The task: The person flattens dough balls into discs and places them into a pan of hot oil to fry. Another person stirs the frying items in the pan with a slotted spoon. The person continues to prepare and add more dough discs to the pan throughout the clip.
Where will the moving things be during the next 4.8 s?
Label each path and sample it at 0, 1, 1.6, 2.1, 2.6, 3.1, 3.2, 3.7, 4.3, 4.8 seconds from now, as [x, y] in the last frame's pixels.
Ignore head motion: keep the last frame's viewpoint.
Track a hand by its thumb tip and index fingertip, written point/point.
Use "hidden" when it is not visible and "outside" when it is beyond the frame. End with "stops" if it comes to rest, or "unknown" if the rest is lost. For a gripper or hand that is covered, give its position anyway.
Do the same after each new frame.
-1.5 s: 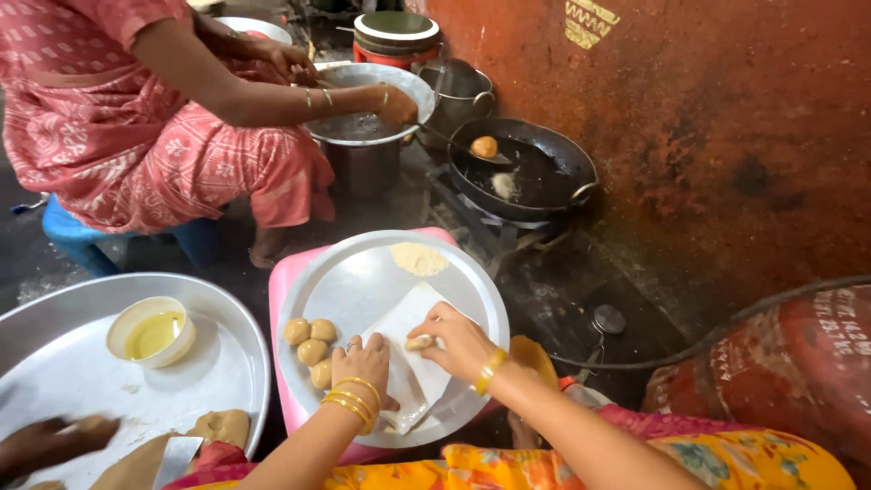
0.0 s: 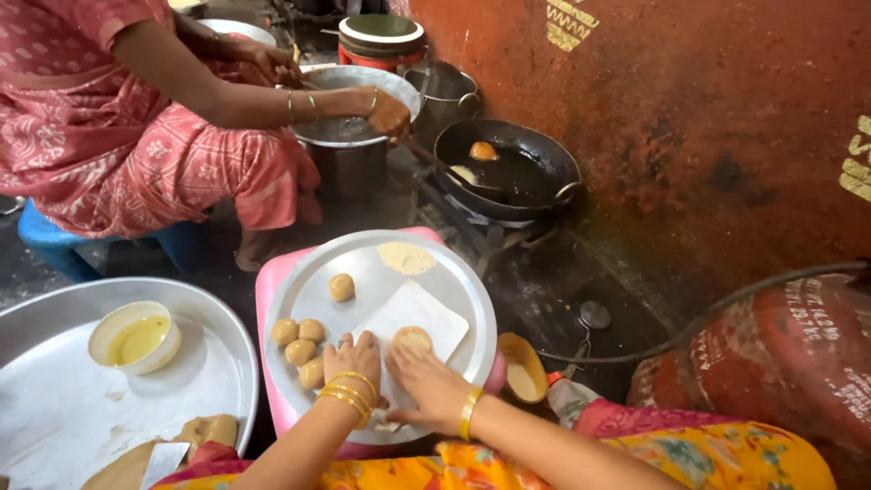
right hand: [388, 412]/[391, 348] [394, 435]/[401, 356] [396, 400]/[403, 343] [396, 387]/[399, 342] [402, 443]/[402, 369] [408, 393]/[414, 338] [404, 397]/[406, 337] [407, 450]/[405, 380] [395, 419]/[398, 347] [389, 400]/[392, 336]

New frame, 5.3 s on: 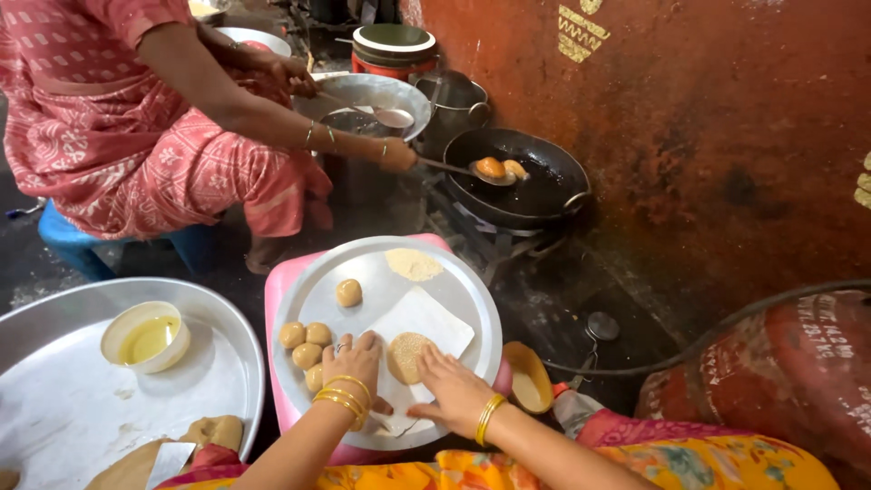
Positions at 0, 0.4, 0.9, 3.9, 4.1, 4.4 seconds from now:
flattened dough disc: [410, 357] [406, 356] [419, 346] [524, 207] stops
left hand: [385, 418]/[376, 337] [387, 418]/[378, 336] [366, 361]/[361, 345] unknown
right hand: [406, 410]/[418, 350] [406, 384]/[410, 331] [388, 397]/[393, 345] [547, 214]/[545, 210] [522, 260]/[521, 254] [468, 361]/[462, 350]

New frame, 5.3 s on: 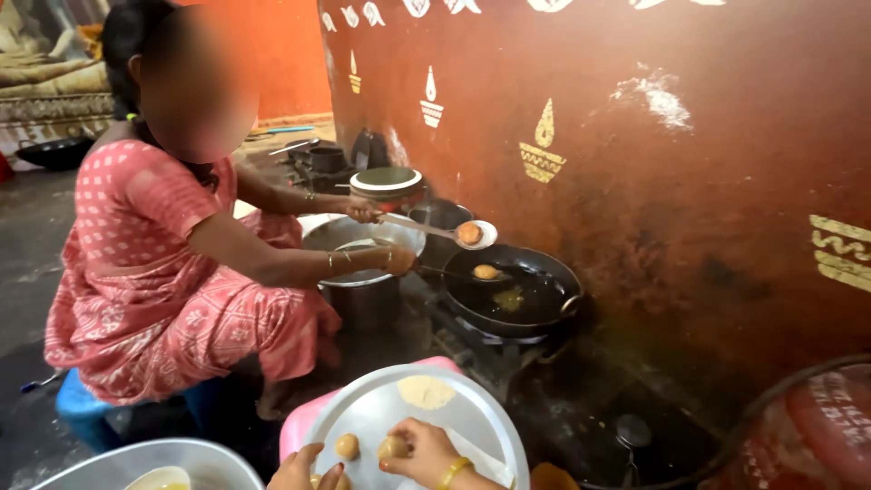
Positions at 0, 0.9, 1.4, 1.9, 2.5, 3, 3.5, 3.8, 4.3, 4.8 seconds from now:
tan dough ball: [393, 448] hidden hidden hidden hidden outside outside outside outside outside
right hand: [388, 471]/[394, 438] [423, 456]/[408, 429] outside/[395, 459] outside outside/[353, 480] outside/[402, 469] [477, 410]/[466, 384] [464, 442]/[449, 425] [459, 467]/[444, 455] [460, 472]/[439, 442]

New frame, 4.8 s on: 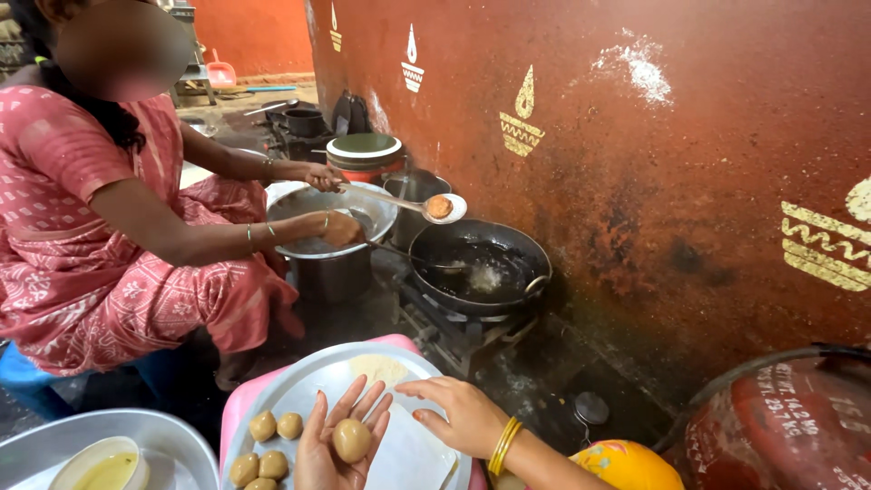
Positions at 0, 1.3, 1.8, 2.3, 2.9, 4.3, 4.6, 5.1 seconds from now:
tan dough ball: [351, 440] [348, 441] [356, 443] [362, 445] [396, 466] [385, 438] [375, 428] [393, 427]

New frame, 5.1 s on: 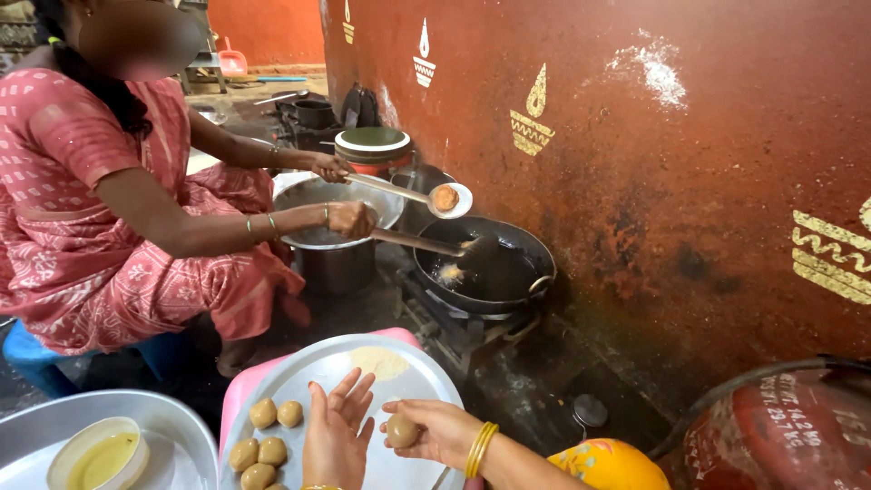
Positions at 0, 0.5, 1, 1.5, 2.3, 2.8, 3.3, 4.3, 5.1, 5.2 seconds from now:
tan dough ball: [401, 430] [407, 427] [407, 410] [431, 358] [444, 356] [431, 367] [431, 365] [431, 361] [362, 428] [359, 428]
left hand: [311, 387]/[359, 369] [313, 386]/[358, 373] [316, 385]/[360, 374] [312, 382]/[357, 372] [314, 384]/[355, 376] [313, 381]/[356, 371] [317, 377]/[361, 368] [314, 377]/[358, 367] [336, 404]/[374, 401] [333, 405]/[367, 403]
right hand: [405, 396]/[384, 411] [398, 413]/[389, 402] [403, 406]/[395, 392] [440, 363]/[423, 351] [462, 336]/[430, 343] [445, 356]/[427, 348] [445, 379]/[427, 347] [441, 372]/[426, 350] [394, 429]/[381, 378] [397, 423]/[384, 381]

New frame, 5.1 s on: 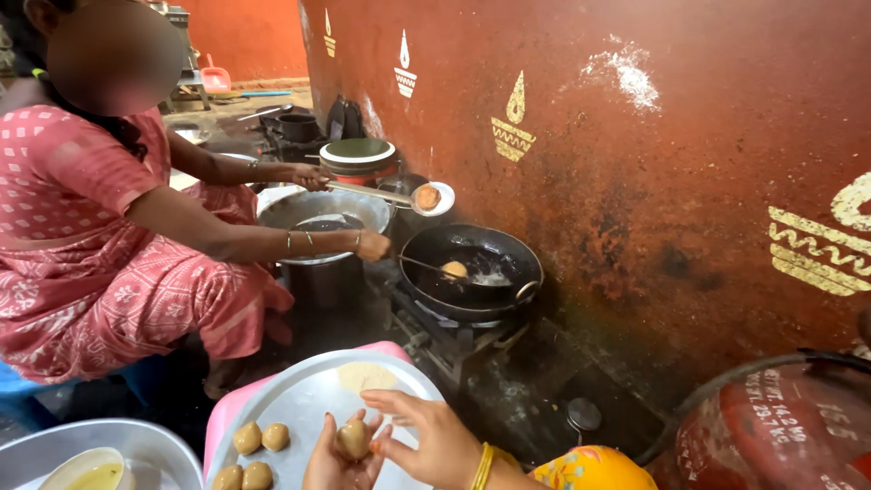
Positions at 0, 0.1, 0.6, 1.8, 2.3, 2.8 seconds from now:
tan dough ball: [354, 438] [351, 439] [342, 440] [334, 434] stops
left hand: [327, 415]/[365, 410] [324, 416]/[359, 412] [313, 413]/[349, 412] [303, 407]/[342, 404] stops
right hand: [381, 438]/[367, 387] [384, 431]/[370, 390] [389, 426]/[372, 405] unknown

